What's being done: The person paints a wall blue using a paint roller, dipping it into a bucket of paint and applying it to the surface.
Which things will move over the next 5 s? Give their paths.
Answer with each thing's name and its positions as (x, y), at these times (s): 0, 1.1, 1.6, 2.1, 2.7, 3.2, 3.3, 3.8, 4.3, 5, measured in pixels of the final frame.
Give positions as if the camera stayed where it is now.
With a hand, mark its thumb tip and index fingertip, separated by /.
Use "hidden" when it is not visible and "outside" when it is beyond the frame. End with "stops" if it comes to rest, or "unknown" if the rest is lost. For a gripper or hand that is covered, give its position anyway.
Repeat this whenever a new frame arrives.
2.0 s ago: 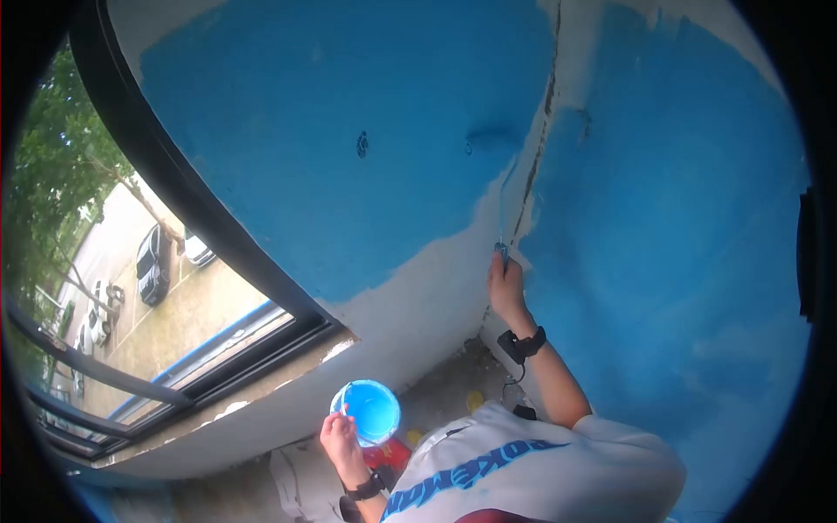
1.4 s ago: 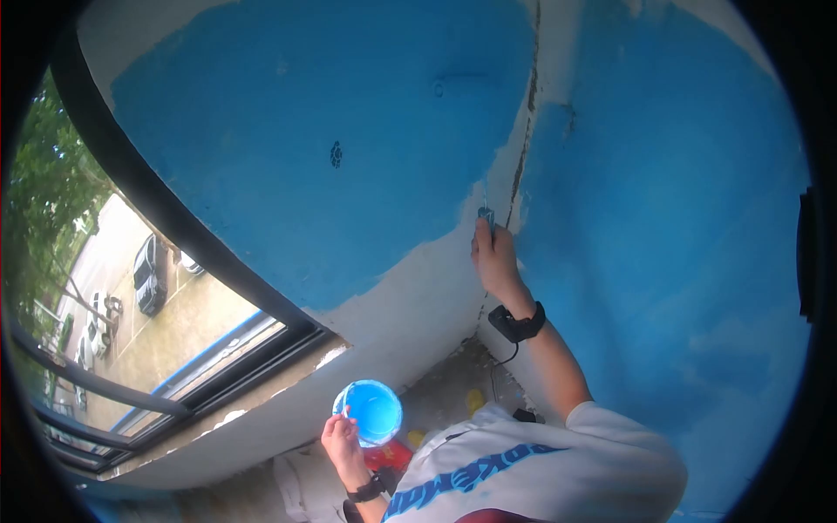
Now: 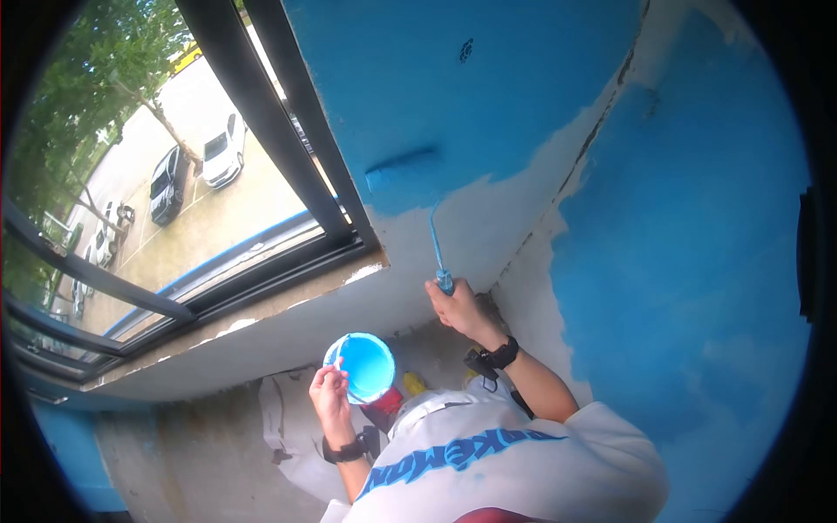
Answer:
blue paint roller: (424, 203) (388, 218) (387, 215) (414, 206) (430, 255) (409, 222) (420, 242) (431, 231) (441, 229) (442, 193)
right hand: (429, 286)/(441, 304) (423, 297)/(439, 313) (416, 293)/(431, 310) (438, 286)/(449, 302) (437, 306)/(442, 318) (421, 281)/(429, 295) (427, 293)/(437, 306) (433, 289)/(443, 304) (449, 277)/(458, 290) (453, 266)/(463, 284)

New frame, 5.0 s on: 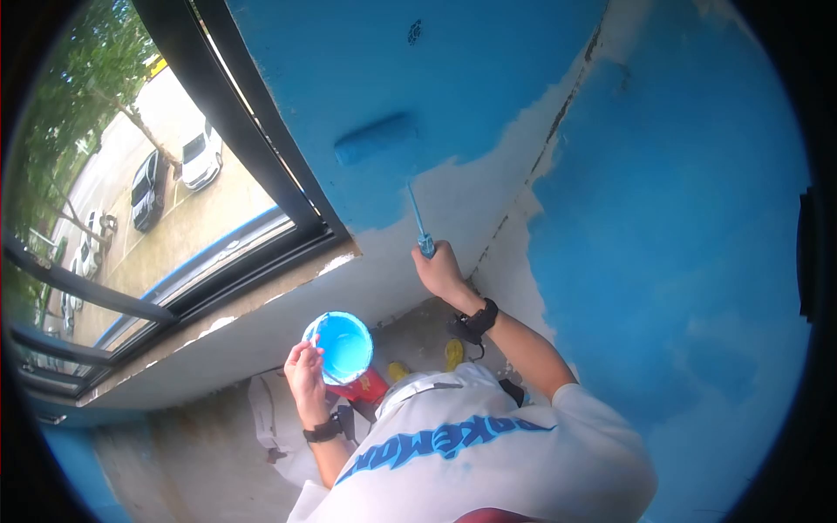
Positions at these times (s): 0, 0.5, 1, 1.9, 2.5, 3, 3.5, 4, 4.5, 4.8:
blue paint roller: (402, 177) (426, 209) (436, 215) (454, 226) (466, 156) (465, 212) (415, 303) (387, 323) stops
small bucket of blue paint: (339, 348) (340, 348) (338, 348) (350, 340) (348, 344) (357, 330) (368, 324) stops
left hand: (310, 346)/(308, 343) (311, 349)/(308, 345) (309, 346)/(307, 343) (322, 338)/(320, 335) (322, 340)/(320, 337) (332, 325)/(332, 322) (344, 316)/(346, 312) (351, 320)/(354, 314) stops
right hand: (415, 249)/(427, 267) (434, 263)/(441, 277) (431, 277)/(441, 292) (461, 273)/(465, 284) (464, 218)/(472, 237) (474, 272)/(483, 284) (481, 335)/(495, 334) (426, 329)/(440, 317) (417, 330)/(426, 322) (421, 335)/(431, 326)

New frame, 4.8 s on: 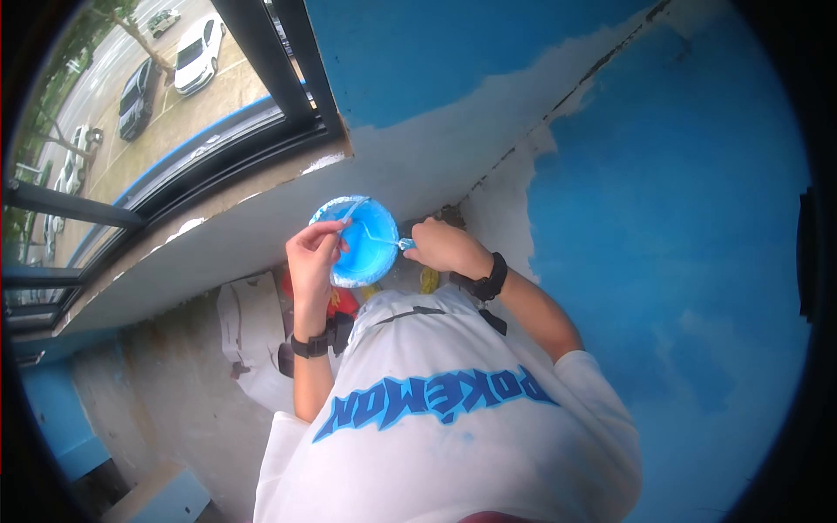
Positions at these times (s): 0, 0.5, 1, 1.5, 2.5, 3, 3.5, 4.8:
blue paint roller: (374, 238) (386, 234) (394, 228) (370, 227) (404, 224) (546, 103) (550, 107) (528, 102)
small bucket of blue paint: (354, 241) (355, 239) (366, 230) (351, 237) (358, 229) (375, 221) (365, 233) (331, 249)
left hand: (337, 235)/(343, 227) (333, 231)/(338, 227) (347, 226)/(351, 224) (330, 228)/(332, 227) (335, 215)/(336, 212) (346, 207)/(347, 204) (335, 219)/(337, 217) (300, 241)/(300, 238)
right hand: (410, 256)/(423, 248) (430, 264)/(443, 263) (432, 266)/(444, 270) (427, 250)/(430, 244) (468, 258)/(472, 255) (561, 181)/(567, 187) (535, 165)/(537, 181) (507, 165)/(509, 182)

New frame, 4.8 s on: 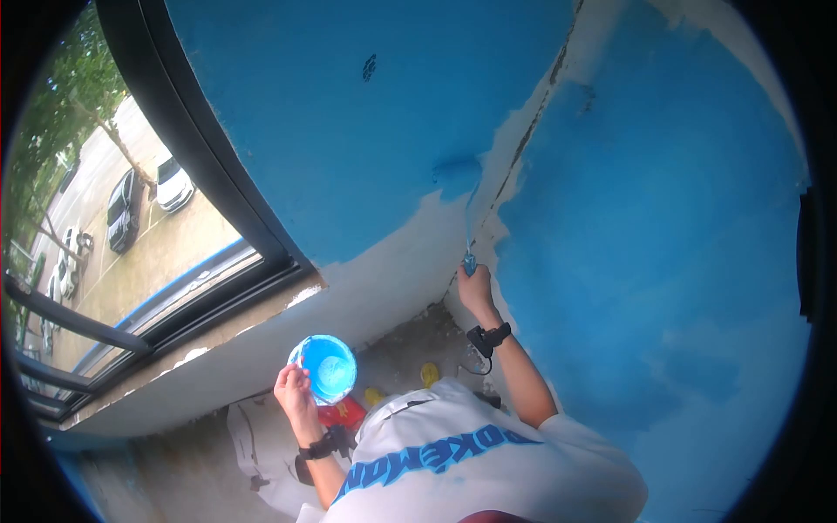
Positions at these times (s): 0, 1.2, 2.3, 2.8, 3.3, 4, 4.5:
blue paint roller: (467, 203) (461, 200) (463, 180) (439, 244) (548, 120) (504, 181) (519, 164)
right hand: (461, 266)/(467, 281) (455, 262)/(461, 277) (464, 251)/(472, 268) (454, 303)/(460, 314) (532, 193)/(536, 215) (492, 240)/(499, 249) (502, 222)/(504, 235)

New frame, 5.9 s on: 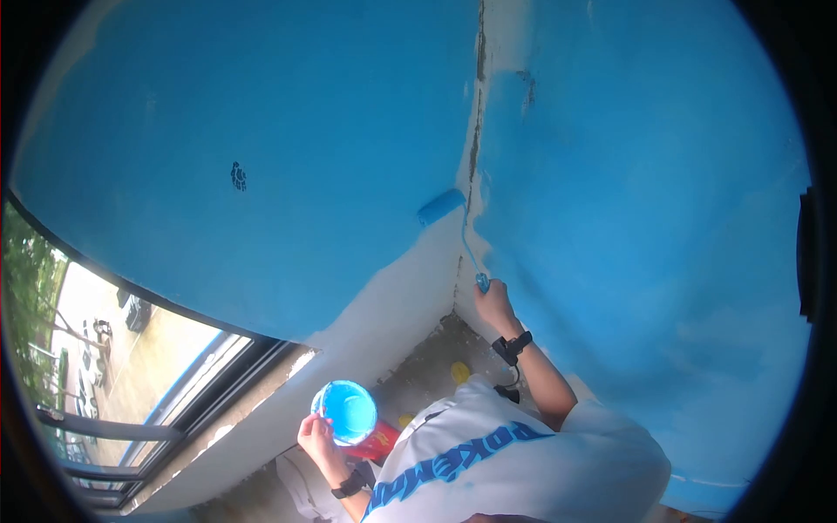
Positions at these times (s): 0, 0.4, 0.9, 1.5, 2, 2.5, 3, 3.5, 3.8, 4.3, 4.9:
blue paint roller: (460, 230) (478, 172) (451, 230) (468, 249) (462, 189) (450, 259) (464, 135) (430, 183) (438, 255) (450, 277) (469, 204)
right hand: (477, 285)/(485, 295) (489, 247)/(500, 264) (460, 280)/(468, 293) (482, 304)/(489, 315) (464, 255)/(471, 271) (467, 311)/(475, 321) (462, 235)/(475, 259) (438, 252)/(452, 271) (447, 302)/(460, 306) (464, 331)/(477, 344) (468, 261)/(475, 272)

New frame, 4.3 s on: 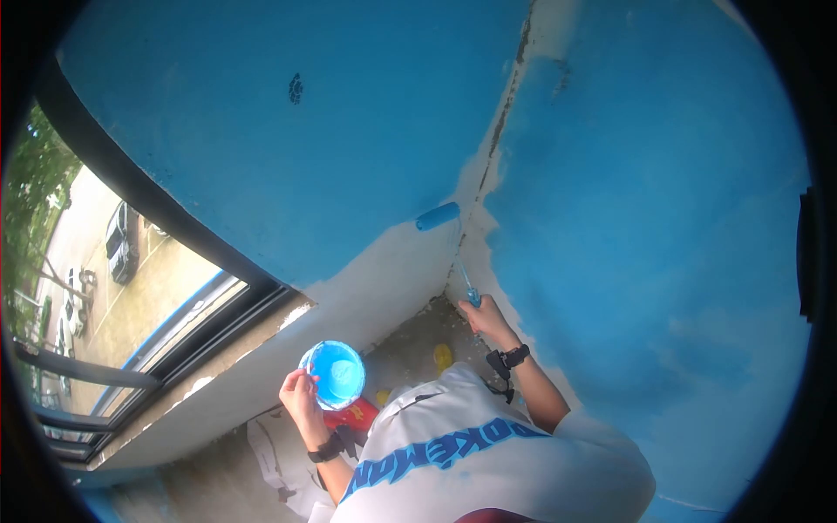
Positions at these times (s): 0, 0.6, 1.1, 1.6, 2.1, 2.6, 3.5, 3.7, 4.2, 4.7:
blue paint roller: (455, 246) (481, 182) (462, 243) (463, 187) (454, 222) (455, 192) (454, 215) (466, 161) (445, 244) (445, 236)
small bucket of blue paint: (333, 374) (333, 376) (323, 378) (275, 379) (237, 340) (237, 336) (243, 376) (256, 389) (278, 387) (302, 381)
left hand: (304, 372)/(304, 370) (305, 376)/(305, 373) (300, 379)/(299, 377) (245, 382)/(240, 378) (203, 340)/(198, 333) (199, 329)/(198, 321) (207, 365)/(197, 349) (227, 382)/(218, 367) (256, 385)/(250, 372) (278, 381)/(273, 369)
right hand: (462, 301)/(473, 315) (472, 236)/(478, 247) (468, 293)/(475, 302) (460, 248)/(469, 263) (461, 278)/(470, 292) (464, 258)/(474, 275) (464, 276)/(472, 288) (465, 236)/(473, 253) (450, 293)/(462, 294) (458, 295)/(472, 306)

